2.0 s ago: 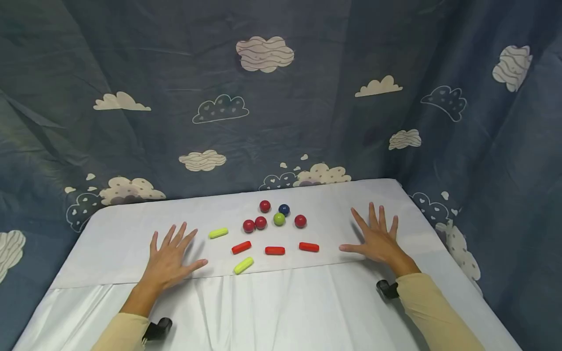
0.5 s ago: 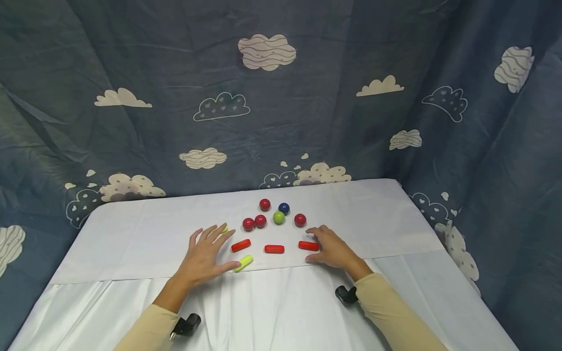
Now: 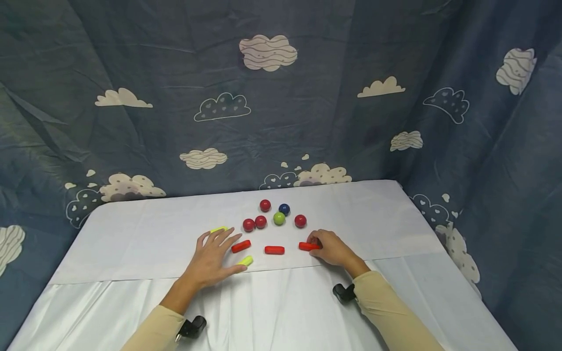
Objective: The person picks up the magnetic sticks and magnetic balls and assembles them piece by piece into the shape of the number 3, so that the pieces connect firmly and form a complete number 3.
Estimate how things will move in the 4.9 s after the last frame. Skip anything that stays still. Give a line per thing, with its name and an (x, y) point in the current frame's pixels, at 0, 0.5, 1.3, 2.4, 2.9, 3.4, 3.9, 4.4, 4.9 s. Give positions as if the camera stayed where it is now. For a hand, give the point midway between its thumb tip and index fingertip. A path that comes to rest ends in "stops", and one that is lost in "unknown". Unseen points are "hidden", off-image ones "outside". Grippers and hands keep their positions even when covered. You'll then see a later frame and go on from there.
red magnetic stick: (308, 247) (305, 253) (282, 277) (274, 293) (274, 300) stops
left hand: (252, 250) (257, 255) (274, 276) (276, 296) stops
right hand: (316, 248) (312, 256) (291, 277) (285, 294) (288, 299) (287, 297) (287, 297) (289, 286) (310, 225)

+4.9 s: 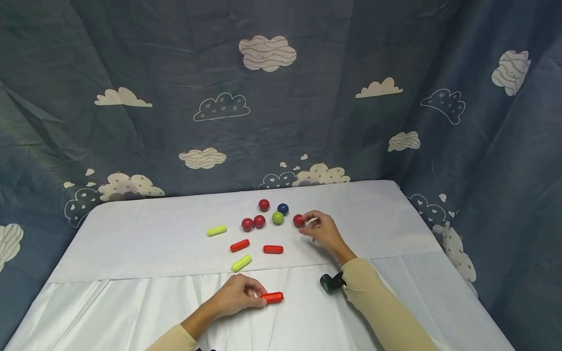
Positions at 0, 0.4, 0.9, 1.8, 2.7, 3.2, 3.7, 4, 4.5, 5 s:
red magnetic ball: (299, 221) (299, 221) (300, 221) (304, 250) (292, 289) stops
left hand: (275, 298) (275, 298) (275, 297) (274, 297) (274, 296) (275, 296) (276, 295) (276, 295) (276, 293) (261, 255)
right hand: (309, 225) (306, 218) (304, 220) (309, 249) (298, 289) stops

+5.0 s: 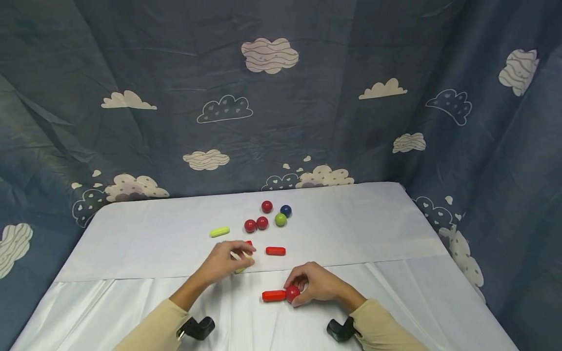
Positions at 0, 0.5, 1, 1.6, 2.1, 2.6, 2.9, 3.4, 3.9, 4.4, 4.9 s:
red magnetic ball: (250, 226) (250, 226) (250, 226) (249, 223) (241, 237) (236, 260) (240, 274) (247, 291) (253, 295) stops
left hand: (263, 257) (257, 221) (262, 224) (260, 223) (255, 238) (250, 260) (254, 275) (260, 294) (264, 297) (268, 296) (275, 295)

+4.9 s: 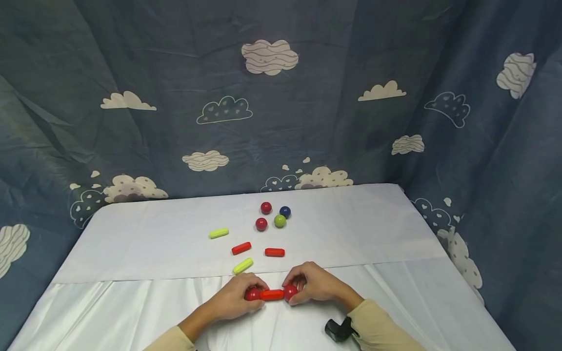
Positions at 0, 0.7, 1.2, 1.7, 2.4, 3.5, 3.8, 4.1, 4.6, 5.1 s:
red magnetic stick: (275, 253) (275, 253) (275, 253) (275, 253) (275, 251) (288, 263) (289, 269) stops
right hand: (294, 293) (295, 293) (296, 268) (283, 251) (279, 249) (292, 257) (293, 263) (293, 268) (293, 268) (301, 251)

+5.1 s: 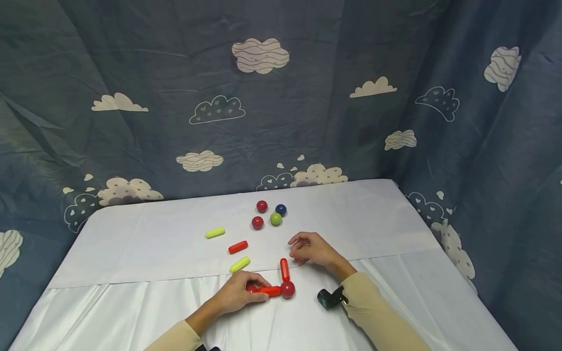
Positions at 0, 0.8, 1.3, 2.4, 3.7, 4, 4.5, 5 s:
blue magnetic ball: (281, 210) (281, 210) (281, 210) (290, 215) (282, 249) stops
right hand: (297, 248) (295, 212) (290, 209) (297, 213) (287, 243) (287, 245) (286, 247) (285, 251)

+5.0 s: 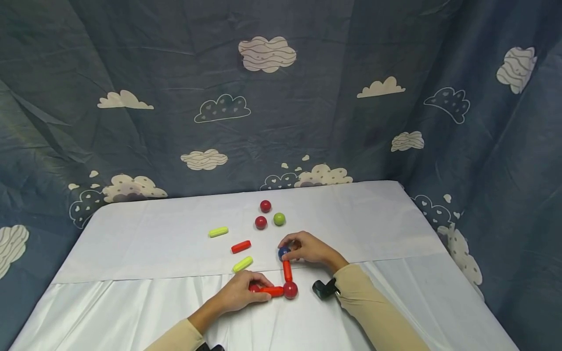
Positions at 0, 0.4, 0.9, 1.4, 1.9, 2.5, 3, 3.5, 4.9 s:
red magnetic stick: (241, 247) (241, 247) (241, 247) (241, 247) (241, 247) (241, 247) (240, 247) (241, 242) (284, 236)
right hand: (288, 252) (288, 252) (288, 252) (288, 251) (287, 249) (251, 240) (247, 247) (247, 241) (290, 231)

